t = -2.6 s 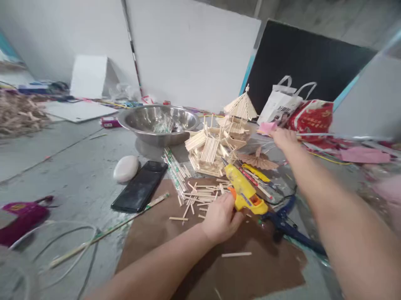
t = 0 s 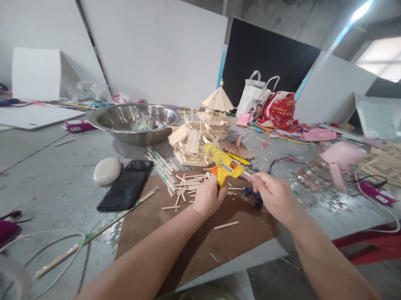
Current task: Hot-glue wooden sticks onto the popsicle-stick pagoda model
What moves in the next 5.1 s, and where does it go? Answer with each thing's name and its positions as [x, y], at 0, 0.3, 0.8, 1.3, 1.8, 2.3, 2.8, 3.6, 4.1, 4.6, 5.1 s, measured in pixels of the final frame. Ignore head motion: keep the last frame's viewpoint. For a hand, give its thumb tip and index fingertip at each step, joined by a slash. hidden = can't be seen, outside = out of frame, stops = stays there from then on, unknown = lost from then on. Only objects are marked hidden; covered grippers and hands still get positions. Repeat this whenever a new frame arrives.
yellow hot glue gun: [224, 164] [225, 165] [226, 165] [225, 161] [223, 155] [251, 150] [233, 143] [222, 138] stops
long translucent glue stick: [279, 193] [280, 194] [279, 193] [278, 190] [276, 185] [292, 180] [287, 171] [278, 157] [273, 161] stops
short wooden stick: [226, 225] [226, 225] [226, 225] [226, 225] [226, 225] [226, 225] [231, 228] [202, 151] stops
left hand: [224, 184]/[222, 183] [226, 184]/[222, 184] [226, 185]/[223, 184] [228, 184]/[225, 184] [230, 179]/[229, 174] [237, 196]/[228, 189] [219, 237]/[224, 229] [205, 158]/[202, 162] stops
right hand: [254, 179]/[251, 187] [251, 183]/[250, 183] [250, 182]/[246, 185] [251, 178]/[246, 170] [231, 181]/[232, 168] [241, 159]/[238, 153] [228, 151]/[225, 154] [216, 141]/[218, 144] [216, 146]/[218, 144] stops

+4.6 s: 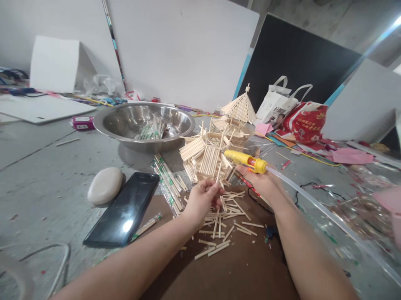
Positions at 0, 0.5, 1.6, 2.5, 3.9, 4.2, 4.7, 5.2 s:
yellow hot glue gun: [246, 161] [247, 160] [248, 170] [243, 170] [246, 162] stops
long translucent glue stick: [326, 209] [327, 210] [336, 199] [331, 210] [328, 211] [329, 213] stops
short wooden stick: [219, 174] [220, 175] [221, 180] [220, 179] [218, 162] stops
left hand: [221, 183]/[217, 188] [222, 185]/[220, 188] [224, 188]/[220, 192] [223, 187]/[220, 192] [221, 174]/[218, 179] stops
right hand: [239, 167]/[241, 165] [238, 167]/[241, 167] [241, 177]/[243, 175] [238, 178]/[241, 176] [239, 168]/[241, 165] stops

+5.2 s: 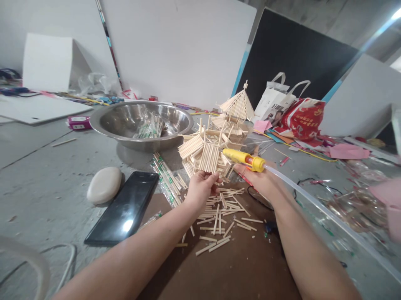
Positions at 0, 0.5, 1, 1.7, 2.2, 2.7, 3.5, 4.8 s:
yellow hot glue gun: [244, 158] [245, 158] [244, 159] [244, 158] [256, 155] [276, 151] [283, 152] [267, 154]
long translucent glue stick: [326, 209] [325, 208] [324, 209] [325, 209] [337, 214] [369, 208] [393, 221] [368, 215]
left hand: [221, 173]/[216, 176] [220, 172]/[215, 176] [220, 174]/[214, 178] [219, 173]/[214, 177] [222, 182]/[219, 186] [221, 200]/[220, 203] [217, 223]/[216, 226] [222, 180]/[220, 187]
right hand: [237, 165]/[239, 164] [238, 165]/[240, 163] [237, 166]/[239, 162] [237, 165]/[240, 164] [246, 161]/[250, 163] [267, 159]/[263, 158] [273, 162]/[269, 166] [259, 162]/[262, 170]

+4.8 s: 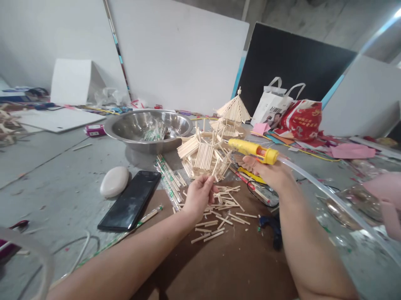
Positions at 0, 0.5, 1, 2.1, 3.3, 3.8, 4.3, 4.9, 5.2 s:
yellow hot glue gun: [254, 151] [249, 153] [242, 157] [239, 158] [253, 151] stops
long translucent glue stick: [338, 201] [328, 195] [321, 192] [315, 199] [332, 191] [330, 191] [329, 190] [328, 191] [330, 194]
short wooden stick: [214, 169] [213, 162] [214, 160] [212, 160] hidden hidden hidden hidden hidden
left hand: [215, 176]/[214, 183] [215, 171]/[214, 178] [214, 170]/[212, 175] [215, 172]/[211, 176] [217, 201]/[212, 203] [194, 191]/[197, 194] [194, 203]/[195, 204] [198, 191]/[197, 195] [203, 195]/[199, 195]
right hand: [246, 158]/[251, 166] [241, 159]/[245, 164] [235, 163]/[241, 165] [233, 165]/[237, 162] [243, 158]/[247, 160] [245, 160]/[247, 158] stops

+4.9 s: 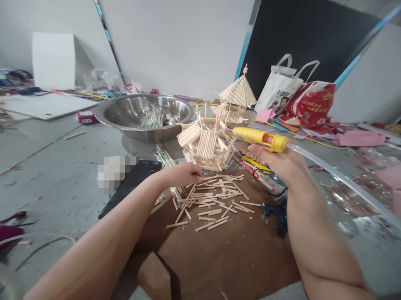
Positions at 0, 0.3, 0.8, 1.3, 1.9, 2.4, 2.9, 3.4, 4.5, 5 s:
short wooden stick: hidden hidden hidden hidden [217, 169] [217, 158] [215, 149] [216, 149] hidden hidden
left hand: [199, 180]/[198, 184] [204, 184]/[200, 185] [200, 182]/[204, 183] [205, 187]/[205, 189] [215, 178]/[214, 179] [223, 167]/[223, 164] [218, 161]/[216, 166] [218, 160]/[217, 165] [204, 188]/[205, 192] [197, 193]/[197, 197]

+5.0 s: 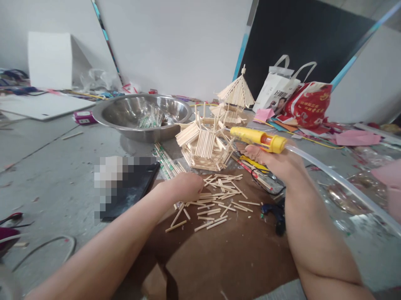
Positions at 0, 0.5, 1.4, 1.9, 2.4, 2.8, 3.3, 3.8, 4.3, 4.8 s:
short wooden stick: hidden hidden hidden [212, 166] [212, 150] [213, 148] [213, 150] [211, 172] hidden hidden
left hand: [195, 193]/[196, 197] [203, 186]/[203, 189] [204, 193]/[202, 195] [215, 177]/[213, 176] [217, 162]/[214, 167] [216, 160]/[213, 165] [216, 159]/[212, 164] [210, 177]/[203, 181] [214, 185]/[212, 187] [215, 185]/[211, 185]

